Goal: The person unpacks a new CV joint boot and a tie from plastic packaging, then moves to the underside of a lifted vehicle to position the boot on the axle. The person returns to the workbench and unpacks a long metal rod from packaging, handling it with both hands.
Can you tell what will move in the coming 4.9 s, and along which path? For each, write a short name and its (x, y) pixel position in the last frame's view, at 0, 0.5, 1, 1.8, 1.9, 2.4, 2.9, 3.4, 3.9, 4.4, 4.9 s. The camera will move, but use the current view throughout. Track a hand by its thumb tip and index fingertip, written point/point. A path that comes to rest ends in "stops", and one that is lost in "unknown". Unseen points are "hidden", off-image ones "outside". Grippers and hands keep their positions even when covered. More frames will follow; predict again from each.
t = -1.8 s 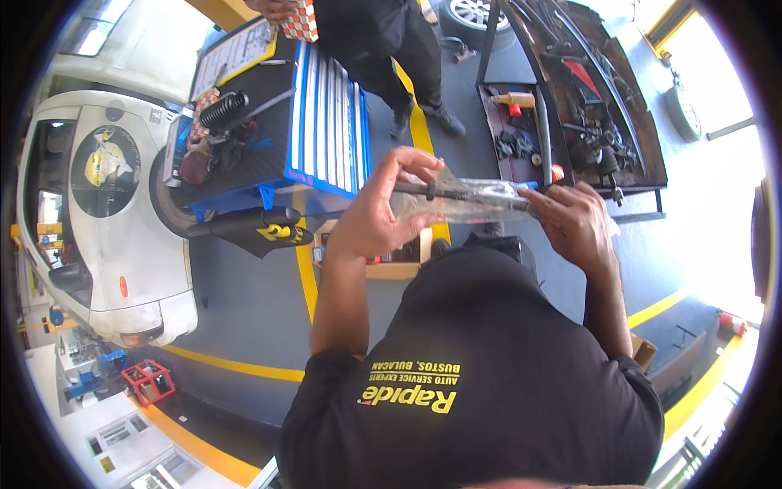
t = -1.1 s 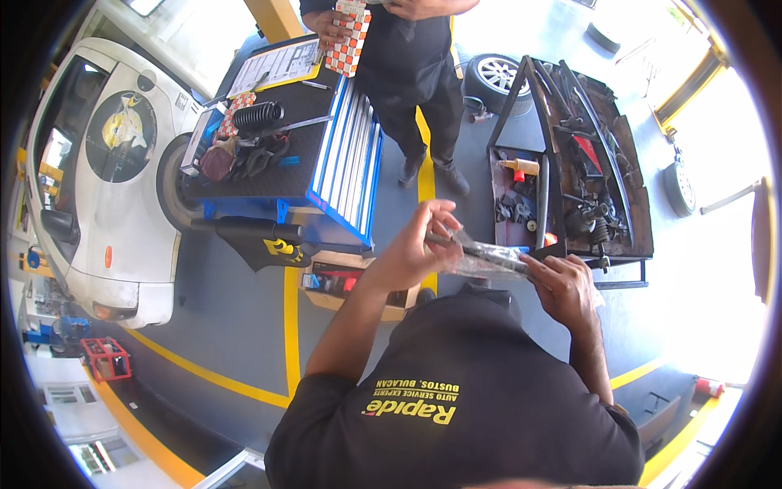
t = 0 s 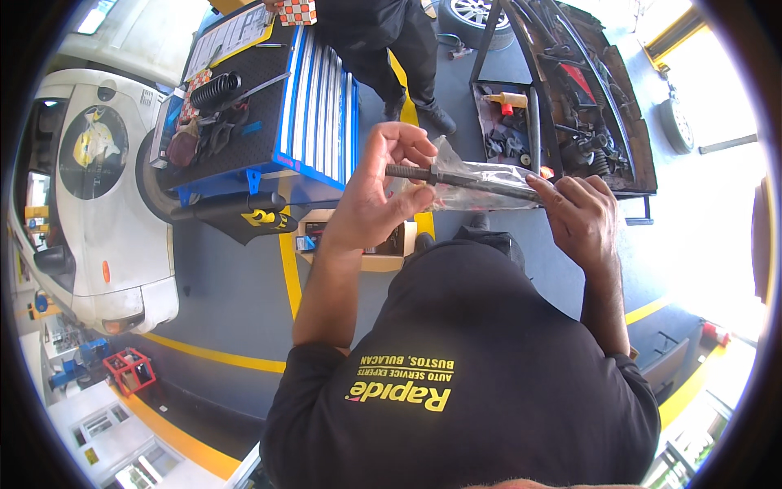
long dark metal tie rod: (489, 186) (484, 187) (494, 183) (499, 186) (499, 186) (498, 187) (490, 190) (481, 153) (493, 153) (481, 144) (488, 139)
clear plastic bag with red KYB logos: (507, 189) (503, 187) (512, 179) (506, 183) (503, 185) (504, 188) (517, 177) (505, 146) (517, 139) (515, 128) (514, 130)
left hand: (428, 194)/(420, 137) (426, 196)/(416, 135) (443, 188)/(423, 160) (430, 214)/(429, 217) (430, 216)/(430, 221) (409, 222)/(410, 221) (392, 224)/(392, 229) (411, 207)/(404, 211) (425, 198)/(414, 180) (419, 191)/(404, 156) (367, 158)/(400, 149)
right hand: (548, 193)/(535, 177) (548, 198)/(527, 173) (553, 190)/(537, 167) (542, 176)/(553, 150) (539, 186)/(556, 146) (570, 121)/(574, 139) (601, 103)/(610, 105) (539, 197)/(499, 199) (547, 128)/(534, 112) (551, 115)/(536, 102) (551, 112)/(534, 101)

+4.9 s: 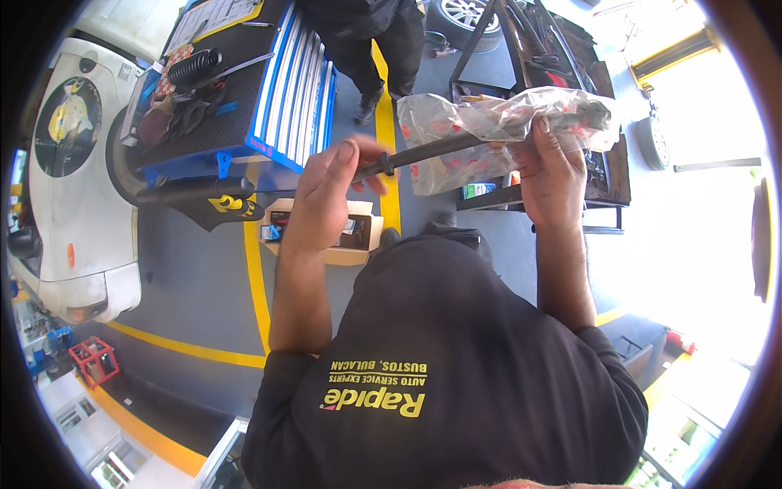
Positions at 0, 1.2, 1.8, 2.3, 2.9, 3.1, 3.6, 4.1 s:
long dark metal tie rod: (479, 138) (486, 160) (563, 240) (599, 244) (599, 180) (604, 167) (607, 147) (612, 154)
clear plastic bag with red KYB logos: (503, 132) (513, 145) (577, 243) (605, 258) (602, 219) (608, 210) (611, 189) (616, 192)
left hand: (353, 146)/(386, 140) (383, 197)/(382, 194) (500, 220)/(494, 228) (563, 203)/(564, 197) (576, 126)/(580, 121) (581, 116)/(590, 112) (576, 93)/(582, 92) (575, 97)/(581, 95)
right hand: (545, 118)/(528, 105) (527, 145)/(521, 128) (583, 246)/(580, 230) (609, 264)/(612, 254) (616, 231)/(619, 226) (624, 225)/(626, 221) (625, 201)/(628, 200) (626, 202)/(629, 202)

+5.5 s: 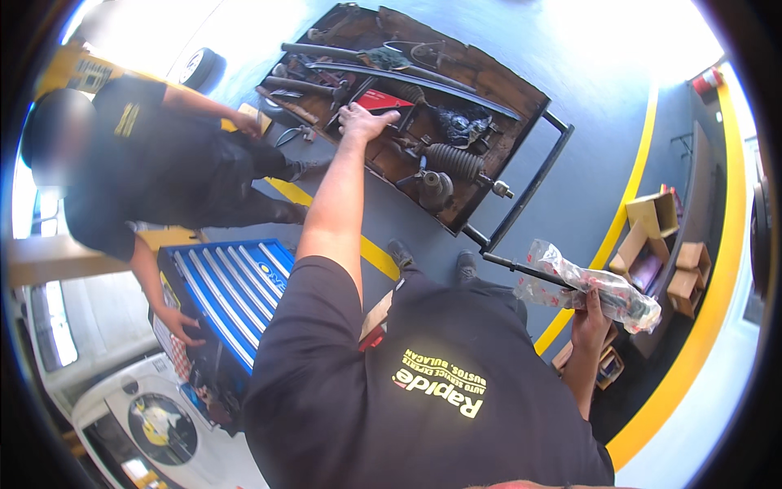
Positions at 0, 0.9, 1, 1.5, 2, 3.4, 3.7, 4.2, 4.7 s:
long dark metal tie rod: (565, 284) (554, 256) (553, 255) (545, 252) (549, 262) (549, 260) (549, 254) (547, 255) (550, 222)
clear plastic bag with red KYB logos: (586, 286) (574, 261) (572, 261) (569, 259) (566, 271) (568, 268) (569, 262) (568, 262) (585, 232)
red and black parts box: (384, 105) (405, 112) (394, 109) (368, 99) (370, 103) (369, 80) (370, 78) (374, 114) (370, 116)
left hand: (393, 117)/(349, 107) (387, 107)/(375, 103) (380, 109)/(367, 100) (366, 95)/(355, 86) (365, 91)/(353, 73) (354, 66)/(348, 66) (337, 44)/(329, 53) (344, 108)/(337, 108) (456, 201)/(453, 171)
right hand: (593, 290)/(596, 277) (582, 264)/(589, 248) (578, 264)/(585, 249) (575, 260)/(580, 246) (572, 273)/(577, 262) (570, 268)/(574, 256) (571, 262)/(571, 249) (568, 263)/(573, 250) (568, 227)/(568, 217)

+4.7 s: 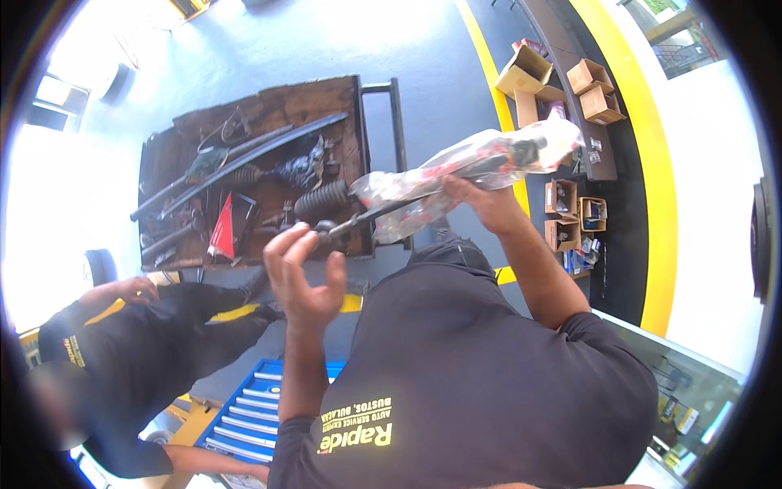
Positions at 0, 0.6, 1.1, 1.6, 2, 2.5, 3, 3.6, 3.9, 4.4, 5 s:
long dark metal tie rod: (428, 192) (496, 90) (399, 204) (356, 287) (348, 301) (411, 258) (381, 274) (365, 274) (370, 266) (379, 262) (401, 240)
clear plastic bag with red KYB logos: (464, 171) (521, 52) (367, 50) (304, 32) (285, 71) (276, 92) (275, 61) (292, 50) (283, 43) (290, 27) (319, 22)
left hand: (337, 251)/(312, 233) (471, 147)/(468, 161) (417, 257)/(421, 266) (391, 324)/(405, 325) (407, 323)/(422, 311) (466, 281)/(470, 281) (447, 304)/(455, 301) (427, 312)/(433, 311) (426, 304)/(432, 307) (427, 296)/(433, 298) (428, 275)/(433, 284)
right hand: (446, 181)/(440, 172) (538, 36)/(499, 35) outside outside (232, 45)/(230, 50) (238, 71)/(226, 67) (230, 6)/(220, 6) outside outside outside outside

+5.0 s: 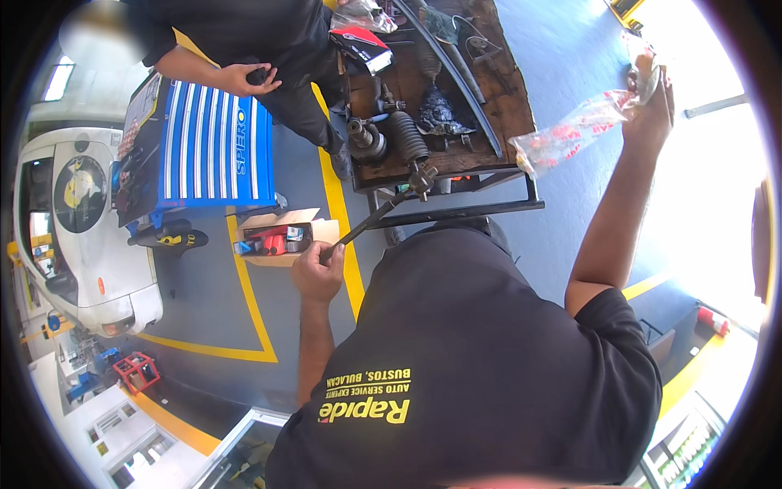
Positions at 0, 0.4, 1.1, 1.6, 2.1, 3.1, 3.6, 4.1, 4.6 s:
long dark metal tie rod: (373, 218) (314, 130) (368, 12) (332, 51) (218, 99) (278, 119) (251, 88) (406, 52) (334, 47)
clear plastic bag with red KYB logos: (593, 119) (582, 108) (480, 78) (458, 87) (384, 66) (432, 35) (473, 47) (482, 35) (471, 37)
left hand: (339, 245)/(331, 251) (320, 189)/(316, 201) (414, 113)/(420, 108) (359, 153)/(364, 154) (283, 154)/(290, 153) (340, 187)/(323, 191) (324, 149)/(298, 155) (404, 156)/(378, 150) (378, 137)/(348, 137)
right hand: (656, 69)/(649, 59) (597, 97)/(605, 81) (520, 123)/(552, 77) (503, 58)/(481, 40) (530, 50)/(514, 43) (565, 63)/(556, 46) outside unknown

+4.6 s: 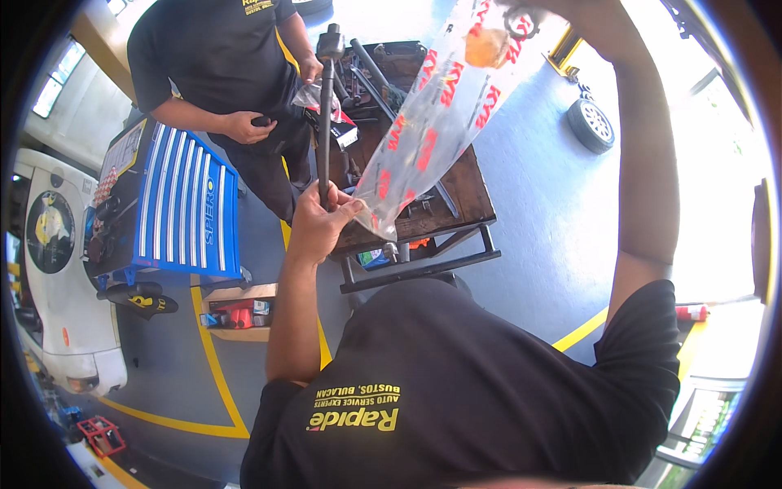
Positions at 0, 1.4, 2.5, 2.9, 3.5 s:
long dark metal tie rod: (325, 122) (318, 130) (311, 141) (290, 162) (122, 260)
clear plastic bag with red KYB logos: (440, 116) (434, 114) (436, 130) (418, 159) (338, 200)
left hand: (359, 202)/(334, 202) (356, 210)/(333, 206) (349, 215)/(328, 211) (333, 231)/(313, 236) (136, 284)/(143, 292)
right hand: outside (493, 5)/outside (507, 30)/(488, 5) (519, 57)/(512, 43) (431, 125)/(428, 114)

